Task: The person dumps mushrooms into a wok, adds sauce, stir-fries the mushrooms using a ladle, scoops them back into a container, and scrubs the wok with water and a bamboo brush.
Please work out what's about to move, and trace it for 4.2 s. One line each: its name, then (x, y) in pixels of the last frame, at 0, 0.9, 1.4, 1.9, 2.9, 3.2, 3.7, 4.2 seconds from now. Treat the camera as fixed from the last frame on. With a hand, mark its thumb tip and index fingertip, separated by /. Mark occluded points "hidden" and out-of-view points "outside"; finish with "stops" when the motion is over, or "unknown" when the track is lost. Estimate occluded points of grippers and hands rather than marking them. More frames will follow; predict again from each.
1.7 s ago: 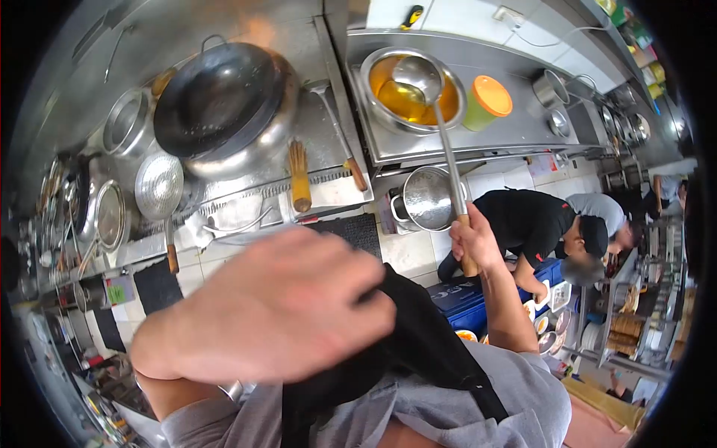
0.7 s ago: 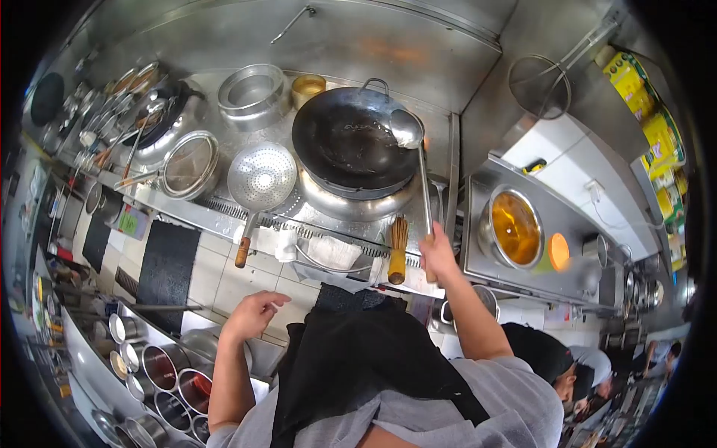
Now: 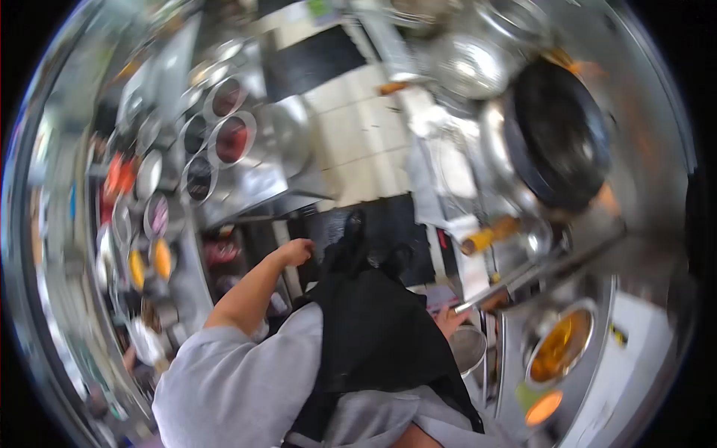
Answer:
steel mushroom container: hidden (170, 313) (169, 328) (284, 150) (504, 158) (552, 178) (569, 160) (583, 156)
brown mushrooms: hidden (153, 318) (148, 324) (283, 144) (500, 148) (556, 150) (571, 118) (555, 131)
left hand: (307, 257)/(314, 251) (157, 329)/(165, 328) (145, 346)/(149, 344) (245, 135)/(252, 140) (516, 121)/(509, 128) (553, 132)/(539, 142) (560, 147)/(550, 136) (573, 148)/(558, 129)
right hand: (448, 305)/(473, 305) (364, 250)/(372, 229) (416, 267)/(419, 274) (433, 252)/(448, 249) (490, 251)/(493, 238) (591, 198)/(582, 191) (593, 166)/(594, 171) (604, 172)/(613, 174)

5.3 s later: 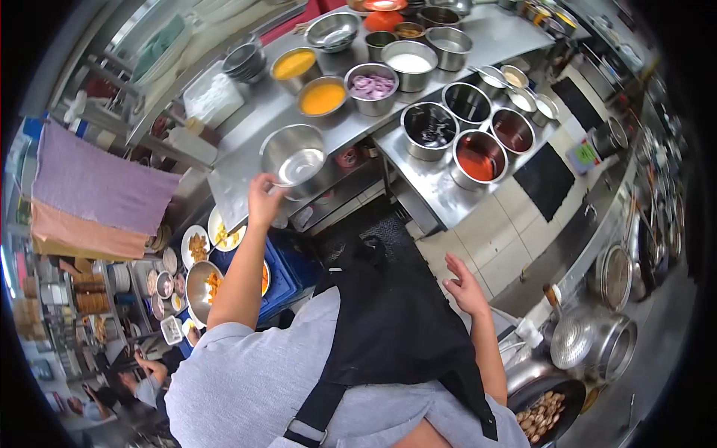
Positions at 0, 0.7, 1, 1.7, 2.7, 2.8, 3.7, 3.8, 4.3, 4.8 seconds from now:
steel ladle with wooden handle: (437, 425) (437, 425) (437, 425) (437, 425) (437, 425) (437, 421) (522, 445) (531, 443) (531, 446) outside
steel mushroom container: (297, 160) (249, 133) stops
dark sauce bottle: hidden hidden hidden (362, 162) (490, 334) (506, 354) (575, 394) stops
left hand: (285, 189)/(278, 182) (361, 166)/(355, 160) (365, 155)/(359, 154) (361, 164)/(355, 165) (485, 338)/(490, 328) (503, 358)/(508, 345) (561, 417)/(575, 403) stops
right hand: (445, 281)/(452, 252) (409, 274)/(414, 265) (413, 300)/(419, 292) (389, 263)/(392, 255) (440, 399)/(441, 406) (406, 395)/(407, 405) (492, 447)/(495, 442) (502, 445)/(506, 440) (510, 446)/(511, 440) outside/(511, 445)

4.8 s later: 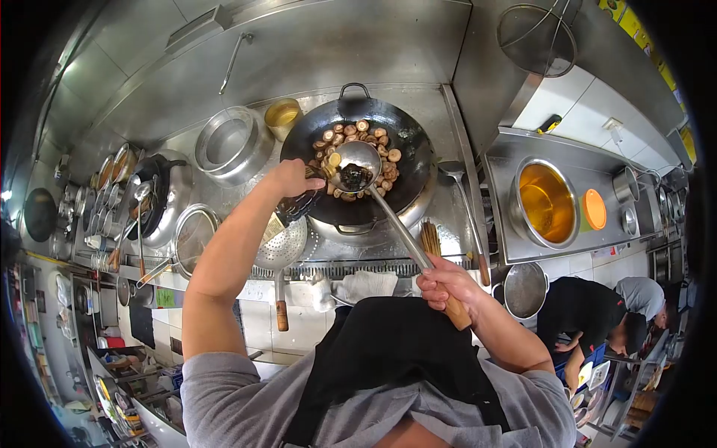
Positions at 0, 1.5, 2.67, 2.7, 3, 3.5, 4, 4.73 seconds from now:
steel ladle with wooden handle: (395, 220) (404, 167) (401, 193) (401, 193) (401, 193) (401, 193) (401, 193) (417, 234)
dark sauce bottle: (291, 204) (285, 275) outside outside outside hidden hidden hidden
small white cloth: (322, 295) (322, 295) (322, 295) (322, 295) (322, 295) (322, 295) (322, 295) (340, 231)
left hand: (323, 184)/(297, 176) (282, 273)/(278, 269) outside outside outside (378, 422)/(378, 422) (326, 297)/(302, 293) (335, 224)/(346, 229)
right hand: (426, 271)/(418, 259) (435, 223)/(434, 190) (386, 441)/(378, 432) (390, 438)/(383, 430) (435, 354)/(429, 351) (472, 327)/(462, 323) (442, 220)/(443, 193) (475, 293)/(466, 256)

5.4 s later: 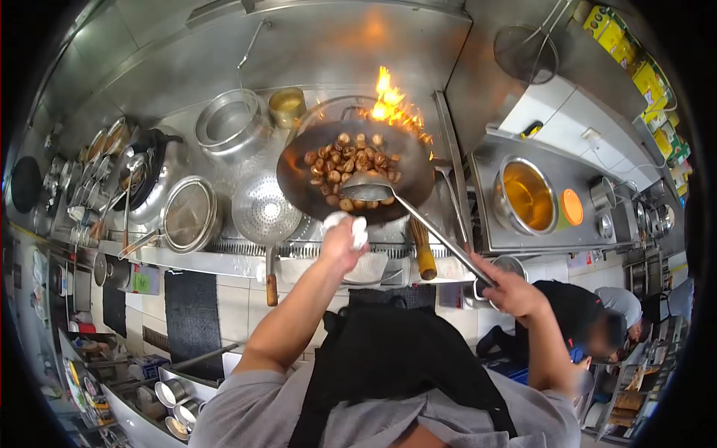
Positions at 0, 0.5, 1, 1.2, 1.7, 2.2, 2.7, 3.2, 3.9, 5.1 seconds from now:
steel ladle with wooden handle: (417, 216) (420, 221) (439, 206) (417, 212) (415, 208) (413, 214) (416, 206) (427, 189) (406, 195) (408, 199)
brown mushrooms: (350, 168) (356, 142) (352, 164) (359, 160) (358, 161) (359, 164) (356, 152) (356, 140) (354, 135) (354, 132)
small white cloth: (351, 228) (348, 236) (352, 242) (353, 213) (355, 208) (353, 208) (353, 203) (358, 251) (354, 247) (349, 262)
black wok: (355, 171) (357, 171) (358, 176) (358, 151) (359, 152) (360, 156) (356, 147) (358, 175) (353, 167) (353, 177)
left hand: (349, 213)/(356, 215) (348, 228)/(351, 229) (352, 235)/(356, 234) (355, 204)/(361, 207) (356, 198)/(361, 201) (351, 201)/(357, 204) (357, 194)/(359, 197) (359, 240)/(362, 238) (359, 240)/(360, 241) (356, 249)/(357, 249)
right hand: (484, 284)/(473, 244) (475, 283)/(465, 248) (493, 275)/(483, 236) (470, 267)/(458, 232) (471, 260)/(459, 226) (473, 270)/(460, 237) (459, 270)/(453, 236) (471, 246)/(460, 211) (458, 253)/(447, 221) (459, 256)/(446, 224)

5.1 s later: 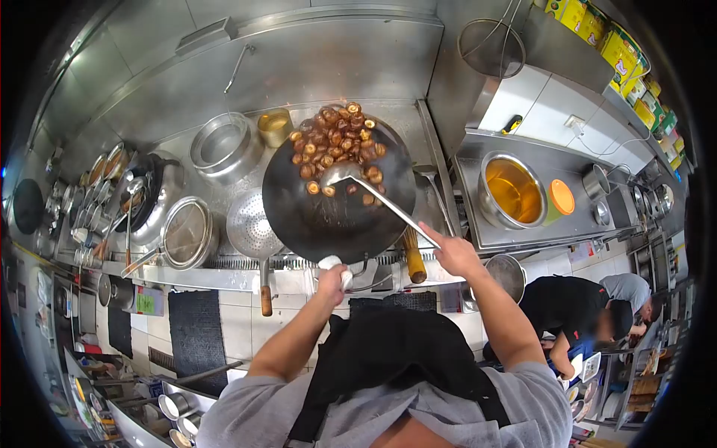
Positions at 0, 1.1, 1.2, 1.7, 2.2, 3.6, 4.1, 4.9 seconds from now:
steel ladle with wooden handle: (385, 202) (400, 219) (390, 212) (427, 216) (529, 234) (401, 159) (386, 216) (383, 209)
brown mushrooms: (336, 146) (338, 177) (339, 169) (343, 189) (349, 168) (334, 183) (336, 176) (333, 167)
small white cloth: (337, 269) (334, 224) (338, 223) (334, 240) (335, 275) (331, 227) stops
black wok: (338, 188) (338, 175) (339, 167) (339, 189) (354, 195) (332, 176) (336, 164) (336, 165)
left hand: (342, 256)/(344, 255) (334, 214)/(339, 215) (340, 216)/(343, 217) (333, 227)/(339, 230) (335, 259)/(339, 261) (328, 218)/(335, 221) (339, 215)/(341, 217) (335, 219)/(338, 221)
right hand: (440, 253)/(425, 223) (477, 273)/(458, 242) (450, 259)/(431, 228) (456, 304)/(460, 270) (510, 283)/(527, 260) (420, 246)/(426, 208) (452, 267)/(432, 234) (434, 260)/(419, 228)

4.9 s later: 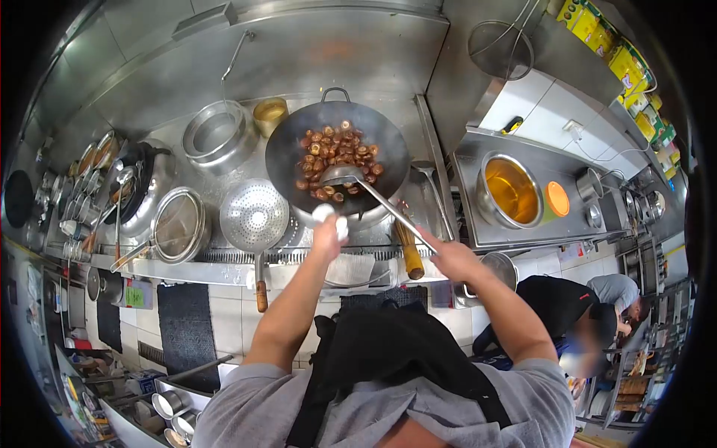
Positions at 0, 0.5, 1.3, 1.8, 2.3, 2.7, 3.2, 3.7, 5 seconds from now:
steel ladle with wooden handle: (387, 205) (388, 214) (399, 183) (375, 219) (405, 215) (408, 185) (381, 209) (447, 296) (460, 285)
brown mushrooms: (336, 160) (339, 166) (330, 146) (338, 195) (336, 244) (395, 262) (440, 288) (526, 311) (544, 256)
small white cloth: (333, 218) (330, 214) (327, 246) (329, 260) (365, 318) (462, 299) (487, 259) (519, 245) (519, 216)
black wok: (337, 158) (338, 157) (331, 155) (340, 192) (323, 246) (379, 277) (430, 310) (515, 329) (556, 259)
left hand: (335, 214)/(338, 216) (332, 206)/(336, 208) (334, 244)/(325, 231) (334, 253)/(335, 254) (368, 308)/(364, 307) (458, 290)/(449, 295) (479, 254)/(476, 261) (515, 249)/(513, 255) (522, 224)/(521, 222)
right hand: (437, 259)/(423, 226) (445, 267)/(431, 232) (401, 247)/(413, 209) (404, 237)/(393, 225) (457, 219)/(428, 210) (446, 146)/(414, 163) (376, 149)/(361, 185) (398, 241)/(411, 283) (385, 231)/(405, 260)

